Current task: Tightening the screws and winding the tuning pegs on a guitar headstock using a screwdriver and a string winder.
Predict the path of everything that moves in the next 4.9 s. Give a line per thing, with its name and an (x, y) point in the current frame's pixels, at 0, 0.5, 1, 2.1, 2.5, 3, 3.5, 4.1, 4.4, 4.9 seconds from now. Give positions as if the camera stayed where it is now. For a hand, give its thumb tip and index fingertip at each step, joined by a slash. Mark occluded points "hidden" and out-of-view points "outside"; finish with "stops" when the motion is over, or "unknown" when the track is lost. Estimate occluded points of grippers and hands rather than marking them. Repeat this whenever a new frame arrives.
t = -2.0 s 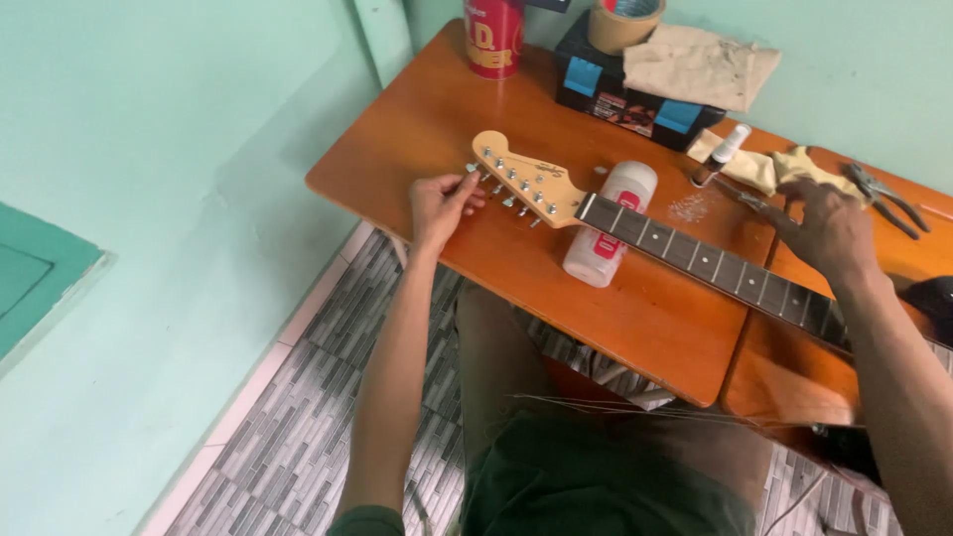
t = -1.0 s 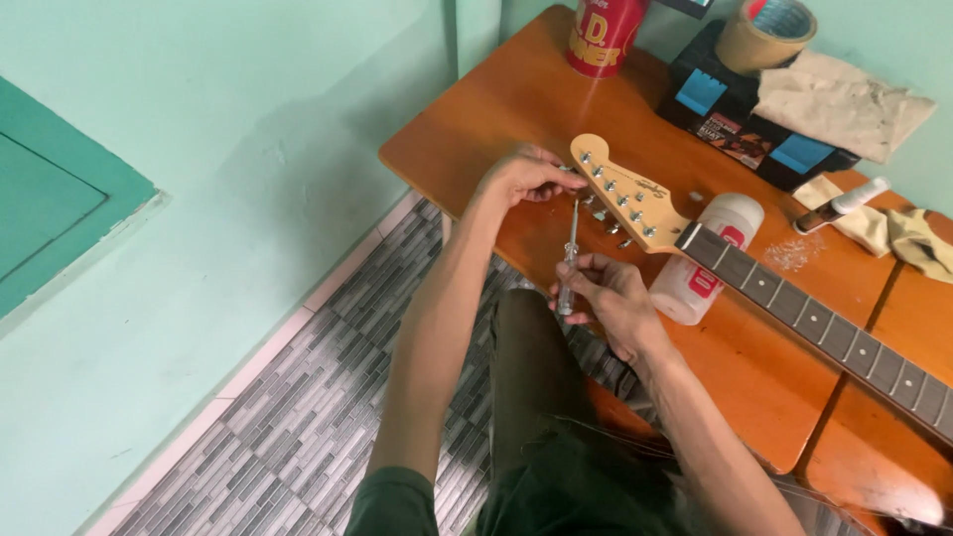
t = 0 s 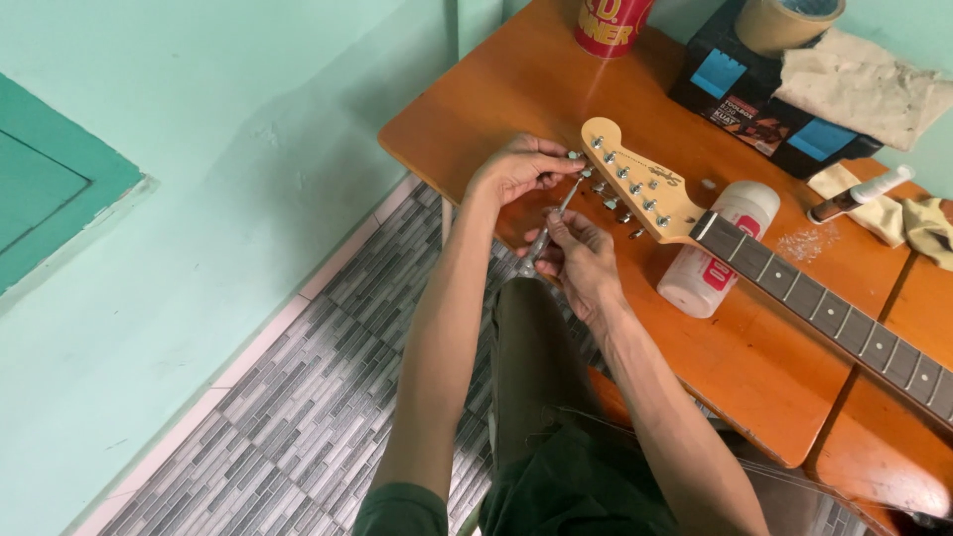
clear-handled screwdriver: (551, 225) (548, 223) (548, 224) (559, 224) (538, 218) (538, 198) (529, 195) (548, 225) stops
electric guitar with pale headstock: (801, 293) (801, 293) (801, 293) (801, 293) (801, 293) (801, 293) (782, 288) stops
left hand: (585, 168)/(577, 161) (583, 168)/(578, 162) (584, 169)/(576, 163) (584, 166)/(576, 163) (561, 190)/(560, 182) (562, 193)/(567, 176) (540, 187)/(561, 167) (574, 197)/(568, 178) stops
right hand: (552, 214)/(542, 216) (548, 213)/(540, 210) (550, 216)/(539, 209) (555, 214)/(550, 212) (552, 234)/(552, 227) (821, 266)/(833, 261) (812, 263)/(816, 270) (817, 269)/(819, 278) stops

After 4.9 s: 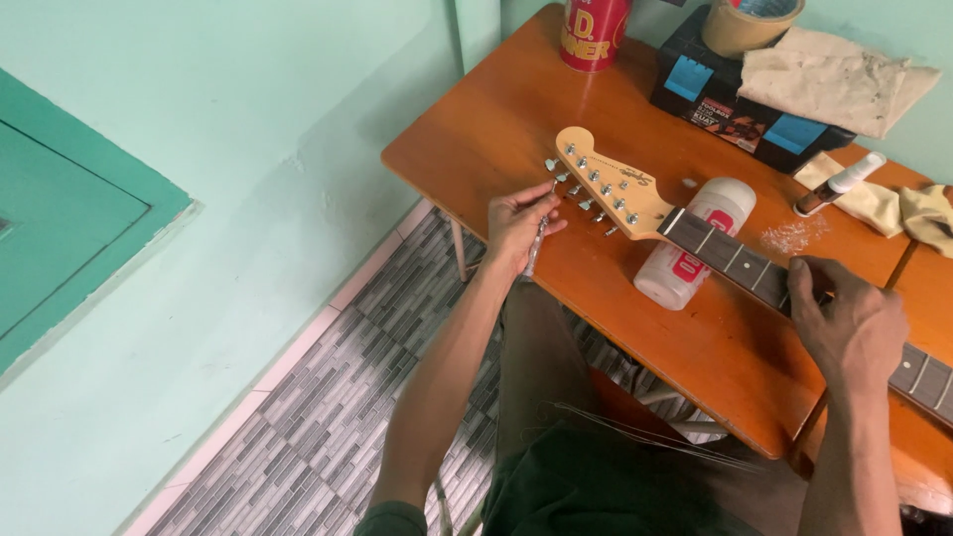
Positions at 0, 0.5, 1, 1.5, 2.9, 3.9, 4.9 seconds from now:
clear-handled screwdriver: (541, 229) (528, 205) (525, 207) (509, 230) (496, 237) (488, 256) (497, 256)
electric guitar with pale headstock: (768, 281) (766, 281) (763, 284) (745, 310) (745, 334) stops
left hand: (556, 199)/(554, 183) (551, 197)/(554, 187) (544, 201)/(552, 193) (526, 224)/(532, 214) (529, 225)/(518, 243) (507, 243)/(504, 227) (520, 242)/(515, 227)
right hand: (800, 261)/(809, 272) (791, 266)/(809, 317) (784, 271)/(809, 321) (770, 293)/(780, 333) (759, 306)/(786, 352) stops

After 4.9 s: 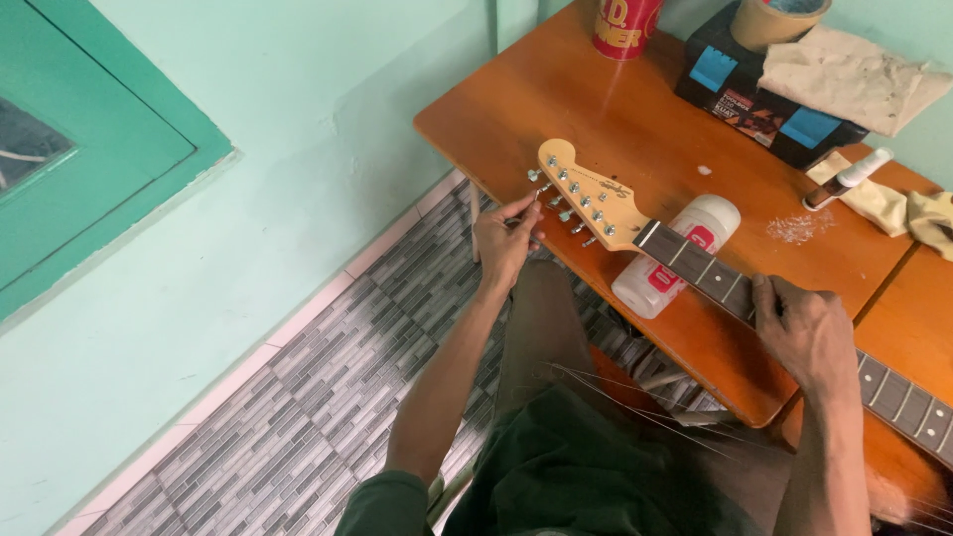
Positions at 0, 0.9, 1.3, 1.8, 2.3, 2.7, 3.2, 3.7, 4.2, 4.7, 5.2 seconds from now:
clear-handled screwdriver: (515, 219) (504, 210) (490, 194) (495, 198) (506, 216) (497, 214) (511, 246) (494, 231) (501, 225) stops
left hand: (539, 206)/(535, 194) (525, 199)/(533, 200) (516, 195)/(529, 196) (503, 197)/(529, 192) (539, 202)/(539, 207) (537, 210)/(528, 197) (531, 195)/(533, 200) (516, 222)/(517, 205) (525, 213)/(523, 199) stops
right hand: (760, 282)/(782, 328) (758, 288)/(768, 331) (760, 288)/(769, 332) (757, 289)/(765, 329) (752, 292)/(763, 335) (753, 290)/(770, 336) (756, 285)/(776, 333) (753, 288)/(769, 335) stops

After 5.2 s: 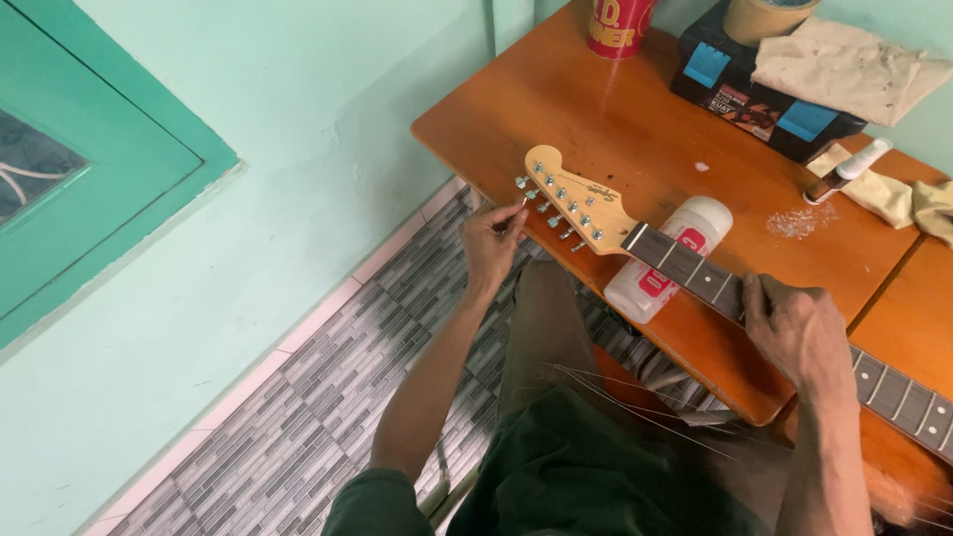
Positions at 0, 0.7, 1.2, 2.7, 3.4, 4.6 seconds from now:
clear-handled screwdriver: (503, 225) (489, 219) (481, 193) (508, 253) (495, 232) (502, 231)
left hand: (526, 213)/(524, 205) (506, 209)/(518, 216) (517, 189)/(514, 216) (526, 194)/(529, 206) (517, 221)/(513, 205) (519, 222)/(519, 201)

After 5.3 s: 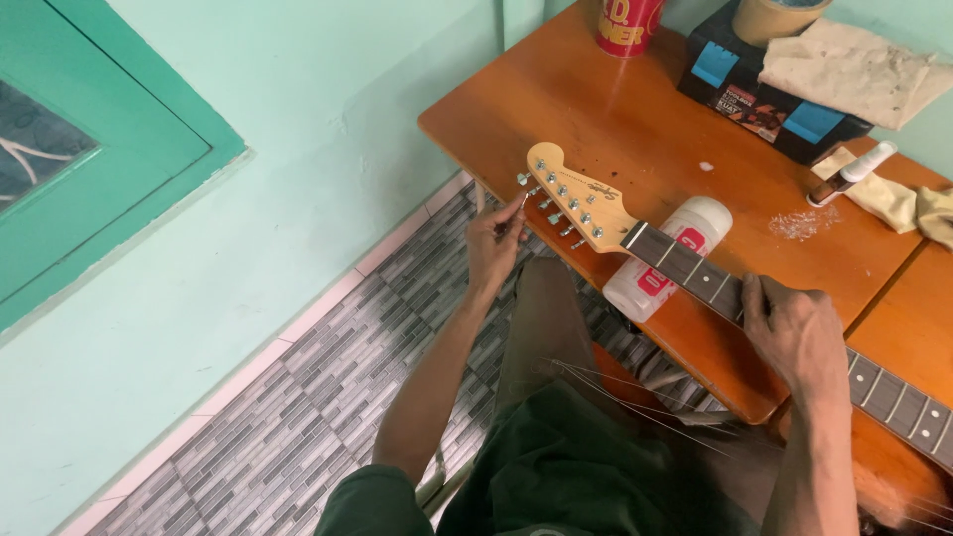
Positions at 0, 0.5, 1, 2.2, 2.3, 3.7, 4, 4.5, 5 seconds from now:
clear-handled screwdriver: (505, 225) (503, 224) (504, 223) (515, 225) (515, 223) (519, 230) (514, 228) (492, 213) (483, 186)
electric guitar with pale headstock: (728, 296) (728, 296) (726, 296) (725, 294) (723, 291) (667, 255) (657, 252) stops
left hand: (522, 214)/(523, 195) (524, 216)/(522, 196) (520, 214)/(525, 198) (529, 209)/(532, 194) (529, 207)/(533, 193) (527, 218)/(540, 203) (519, 220)/(535, 204) (515, 241)/(533, 201) (523, 208)/(529, 196)
right hand: (750, 282)/(771, 331) (750, 282)/(764, 333) (749, 285)/(759, 327) (743, 261)/(768, 287) (723, 225)/(748, 205) (546, 199)/(544, 172) stops

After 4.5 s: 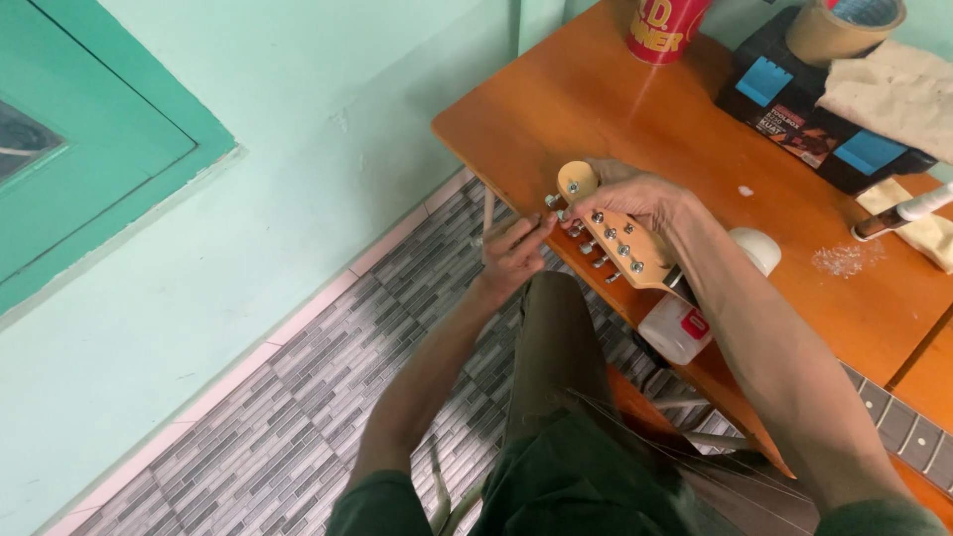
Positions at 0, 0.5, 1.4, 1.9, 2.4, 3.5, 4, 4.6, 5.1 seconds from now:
clear-handled screwdriver: (511, 232) (501, 202) (528, 258) (538, 266) (550, 272) (546, 272) stops
electric guitar with pale headstock: (686, 286) (683, 286) (777, 345) stops
left hand: (536, 265)/(554, 220) (543, 228)/(550, 215) (552, 210)/(522, 196) (536, 212)/(555, 225) (540, 188)/(554, 218) (572, 214)/(563, 210) stops
right hand: (569, 221)/(564, 181) (564, 224)/(559, 183) (640, 206)/(649, 178) (557, 270)/(568, 277) (551, 283)/(536, 292) (545, 261)/(531, 260) (549, 263)/(531, 257) (545, 253)/(533, 248) (550, 253)/(536, 242)

